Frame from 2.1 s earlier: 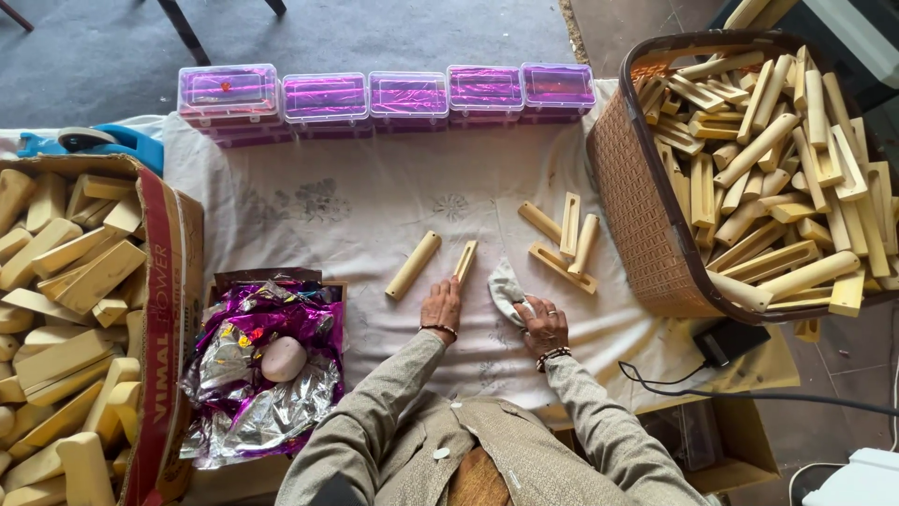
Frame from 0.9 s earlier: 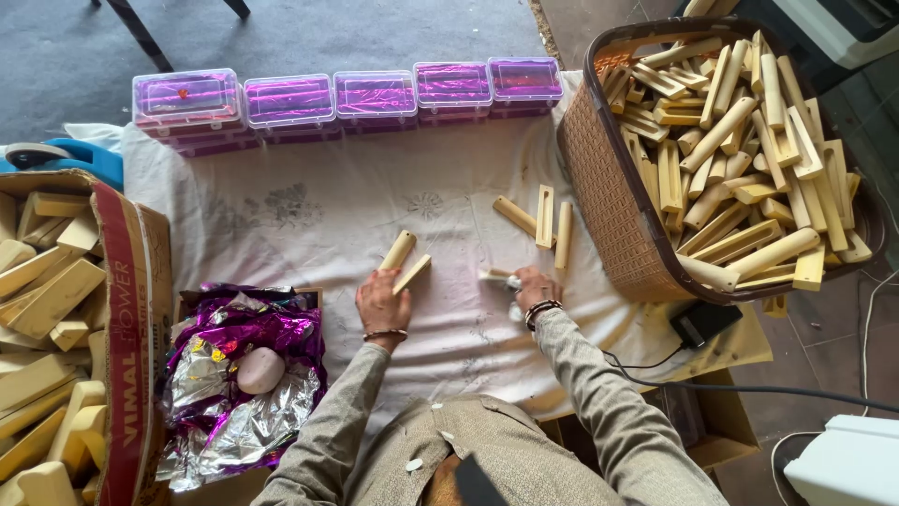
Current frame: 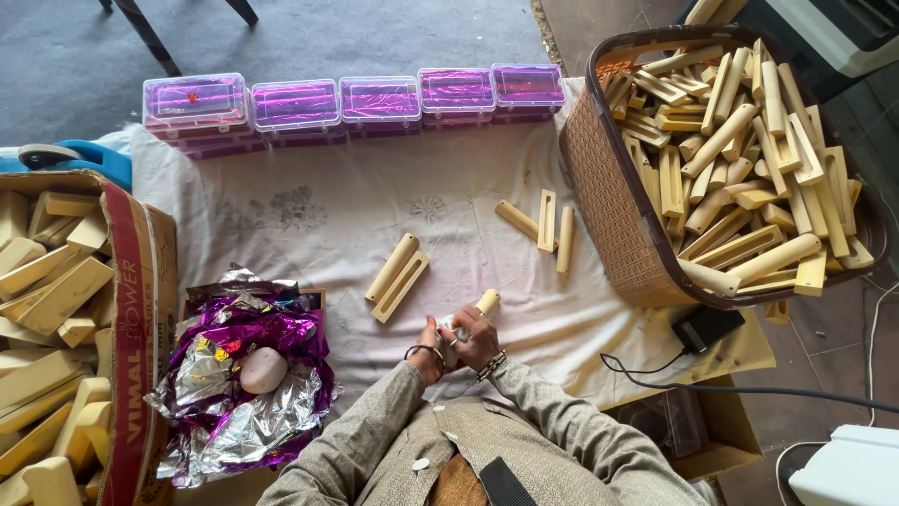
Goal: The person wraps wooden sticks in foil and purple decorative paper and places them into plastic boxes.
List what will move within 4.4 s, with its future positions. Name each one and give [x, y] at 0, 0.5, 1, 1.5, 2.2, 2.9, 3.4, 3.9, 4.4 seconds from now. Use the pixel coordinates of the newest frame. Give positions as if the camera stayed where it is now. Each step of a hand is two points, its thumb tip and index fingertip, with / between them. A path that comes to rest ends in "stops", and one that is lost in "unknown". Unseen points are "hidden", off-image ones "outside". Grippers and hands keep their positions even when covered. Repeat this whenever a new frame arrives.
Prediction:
wooden stick: [473, 315] [475, 316] [460, 321] [457, 307] [449, 293] [466, 296] [444, 288] [437, 329] [404, 283]
white wiping cloth: [455, 332] [457, 339] [461, 320] [446, 326] [448, 308] [440, 329] [474, 314] [480, 337] [534, 250]
left hand: [429, 316]/[459, 333] [464, 323]/[473, 333] [450, 317]/[460, 330] [437, 313]/[450, 322] [451, 315]/[450, 308] [441, 304]/[453, 304] [447, 297]/[448, 294] [438, 310]/[434, 301] [380, 288]/[375, 281]
right hand: [445, 326]/[455, 325] [453, 328]/[450, 318] [462, 295]/[472, 299] [443, 318]/[443, 307] [444, 312]/[446, 291] [448, 310]/[450, 303] [477, 283]/[468, 280] [463, 339]/[452, 325] [541, 259]/[540, 231]

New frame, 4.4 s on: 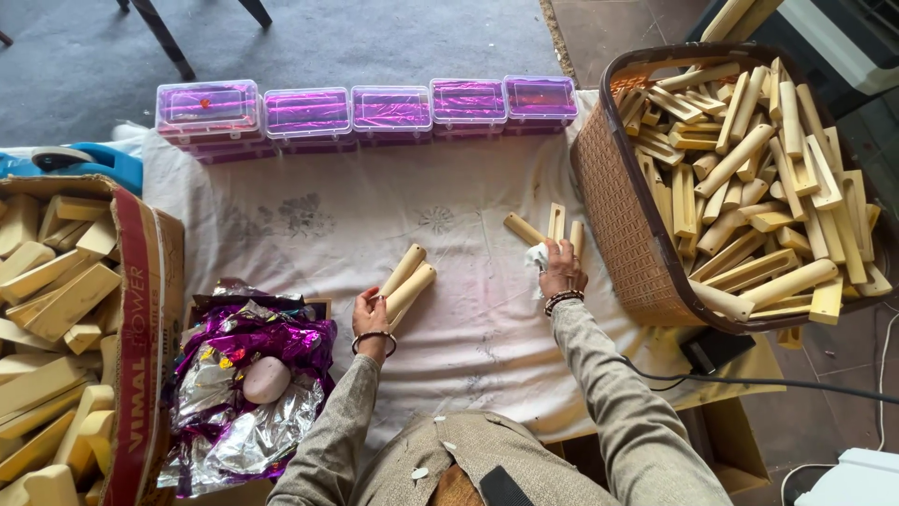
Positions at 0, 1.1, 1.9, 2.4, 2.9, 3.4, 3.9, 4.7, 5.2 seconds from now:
wooden stick: [407, 294] [417, 310] stops
wooden stick: [555, 231] [490, 305] [435, 305] [441, 317] [404, 293] stops
wooden stick: [576, 245] [576, 245] [576, 245] [576, 245] [577, 252] [503, 296] [478, 306] [485, 289] [438, 283]
white wiping cloth: [538, 261] [447, 343] [457, 325] [493, 315] [566, 281] [529, 322] [467, 309] [488, 305] [525, 285]
left hand: [383, 296]/[378, 289] [454, 320]/[461, 330] [459, 341]/[433, 307] [418, 331]/[409, 319] [402, 317]/[389, 290] [438, 323]/[429, 283] [450, 316]/[456, 336] [469, 319]/[463, 305] [425, 306]/[425, 300]
right hand: [545, 270]/[545, 242] [454, 315]/[466, 300] [451, 329]/[454, 304] [482, 318]/[478, 304] [567, 283]/[586, 275] [519, 322]/[529, 303] [457, 309]/[470, 287] [487, 285]/[470, 289] [527, 270]/[533, 271]

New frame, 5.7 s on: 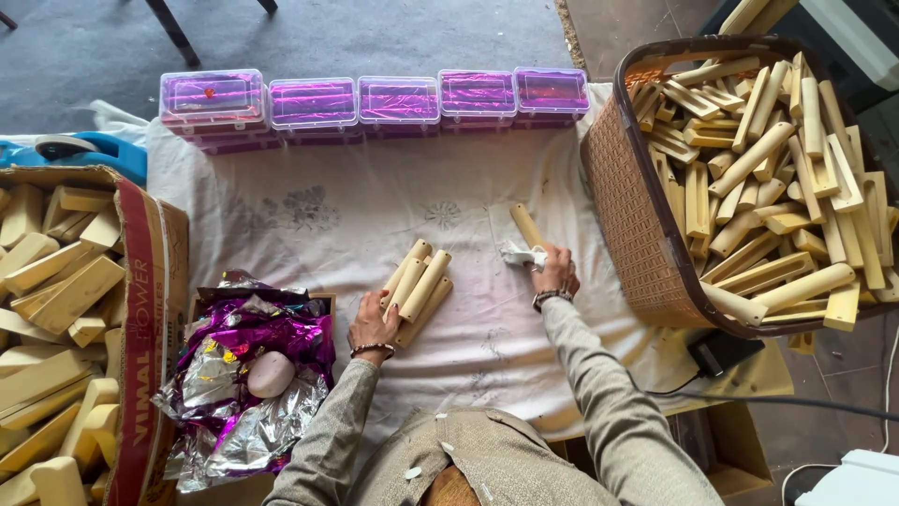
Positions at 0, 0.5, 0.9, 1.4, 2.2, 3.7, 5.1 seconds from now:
wooden stick: [530, 232] [506, 258] [475, 315] [422, 298] [468, 308] [469, 325] [435, 281]
white wiping cloth: [521, 256] [517, 283] [513, 308] [506, 311] [509, 304] [502, 317] [535, 310]
left hand: [393, 307]/[385, 292] [422, 309]/[414, 281] [465, 334]/[456, 327] [417, 306]/[422, 316] [457, 321]/[467, 328] [445, 330]/[443, 331] [425, 296]/[425, 294]
right hand: [535, 267]/[548, 246] [527, 295]/[535, 274] [519, 311]/[510, 287] [526, 316]/[525, 306] [514, 273]/[516, 272] [491, 334]/[494, 316] [548, 320]/[558, 303]

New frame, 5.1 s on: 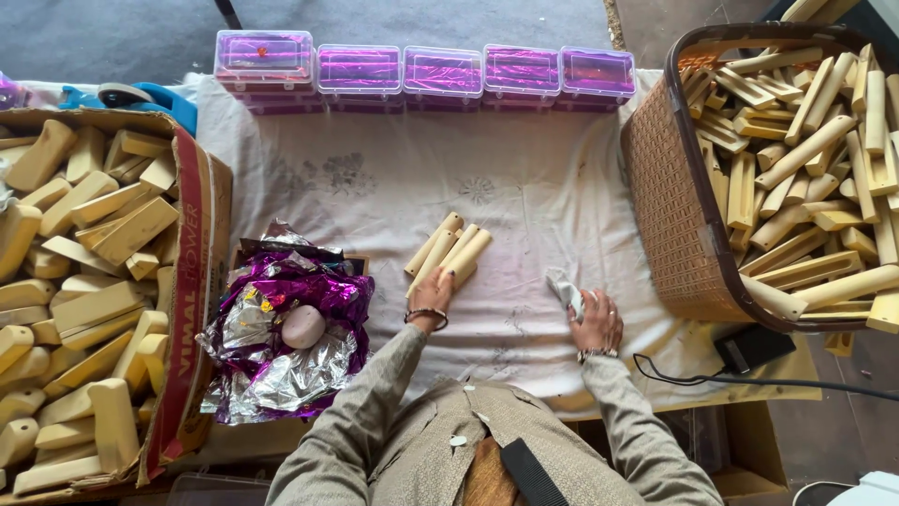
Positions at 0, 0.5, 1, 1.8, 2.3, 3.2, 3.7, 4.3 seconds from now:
wooden stick: [433, 243] [440, 238] [504, 232] [494, 235] [494, 235] [537, 204] [532, 210] [532, 210]
wooden stick: [462, 277] [462, 277] [462, 277] [462, 277] [551, 295] [588, 287] [538, 295] [500, 329]
wooden stick: [433, 260] [444, 250] [506, 246] [551, 255] stops
wooden stick: [454, 253] [459, 249] [522, 249] [492, 254] [492, 254] [559, 233] stops
wooden stick: [462, 259] [467, 267] [522, 268] [518, 259] [512, 264] [564, 291] [524, 291] [499, 291]
white wiping cloth: [563, 291] [561, 292] [560, 295] [586, 293] [615, 320] stops
left hand: [450, 274]/[450, 272] [450, 298]/[433, 250] [487, 286]/[496, 245] [436, 323]/[428, 293] [433, 323]/[425, 292] [513, 259]/[512, 225] [488, 309]/[474, 285] [486, 317]/[477, 302]
right hand: [571, 308]/[583, 292] [567, 313]/[579, 290] [563, 312]/[574, 288] [594, 300]/[605, 281] [512, 296]/[509, 244] [569, 322]/[579, 283] [529, 319]/[535, 288] [506, 307]/[510, 296]

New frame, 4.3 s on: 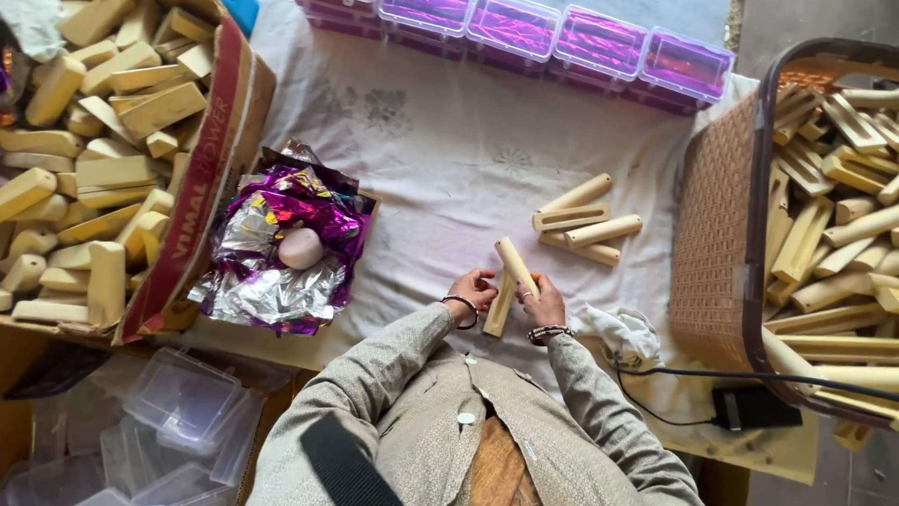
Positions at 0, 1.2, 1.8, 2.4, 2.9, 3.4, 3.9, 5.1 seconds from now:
wooden stick: [576, 195] [576, 195] [588, 200] [600, 209] stops
wooden stick: [570, 218] [570, 218] [603, 225] [616, 245] stops
wooden stick: [500, 302] [493, 274] [501, 274] [489, 268] [485, 256] [485, 250] [496, 245] [496, 245]
wooden stick: [583, 249] [583, 249] [615, 259] [637, 264] stops
wooden stick: [603, 231] [603, 231] [618, 237] [630, 257] stops
wooden stick: [517, 268] [493, 268] [501, 279] [490, 260] [485, 262] [485, 258] stops
smooth pinkish stone: [301, 247] [301, 247] [301, 247] [301, 247] [301, 247] [301, 247] [312, 244] [287, 229]
purple and silver foil sheet: [282, 292] [282, 292] [282, 292] [282, 292] [282, 292] [282, 292] [282, 292] [302, 280]
left hand: [497, 291]/[492, 274] [471, 270]/[485, 251] [465, 269]/[483, 252] [476, 266]/[481, 247] [467, 265]/[476, 239] [393, 244]/[392, 221] [333, 262]/[305, 227] [294, 227]/[290, 215]
right hand: [518, 286]/[526, 277] [495, 269]/[500, 245] [550, 251]/[560, 233] [508, 276]/[502, 252] [503, 269]/[501, 247] [505, 269]/[501, 242] [449, 237]/[462, 214] [327, 297]/[340, 266]

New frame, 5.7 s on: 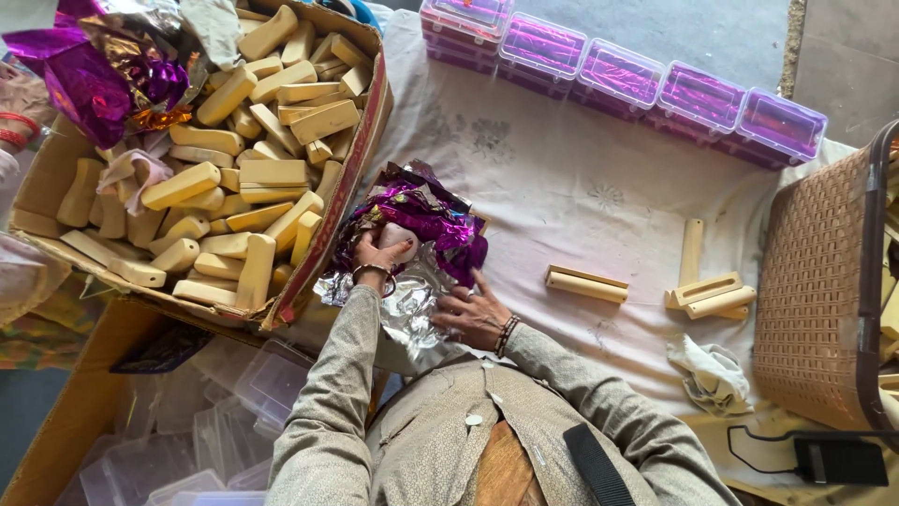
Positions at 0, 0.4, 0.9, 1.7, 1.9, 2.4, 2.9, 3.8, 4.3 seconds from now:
wooden stick: [587, 278] [587, 278] [581, 278] [570, 278] [578, 274] [679, 296] stops
wooden stick: [586, 288] [586, 288] [586, 288] [572, 287] [579, 281] [672, 302] stops
smooth pinkish stone: [398, 242] [400, 244] [419, 238] [420, 266] stops
purple and silver foil sheet: [414, 305] [471, 291] [601, 262] [504, 287] [494, 281] [565, 283] [562, 285] [563, 286] [571, 284]
left hand: [408, 243]/[382, 232] [419, 249]/[382, 231] [455, 243]/[433, 210] [505, 308]/[515, 303] [499, 302]/[501, 298] [587, 360]/[588, 305] [520, 295]/[510, 256] [563, 332]/[560, 291] [562, 332]/[561, 288]
right hand: [452, 340]/[429, 313] [520, 303]/[515, 296] [642, 284]/[640, 275] [575, 301]/[592, 266] [578, 290]/[587, 268] [623, 304]/[626, 278] [561, 330]/[573, 295] [579, 265]/[593, 235] [548, 312]/[562, 279]

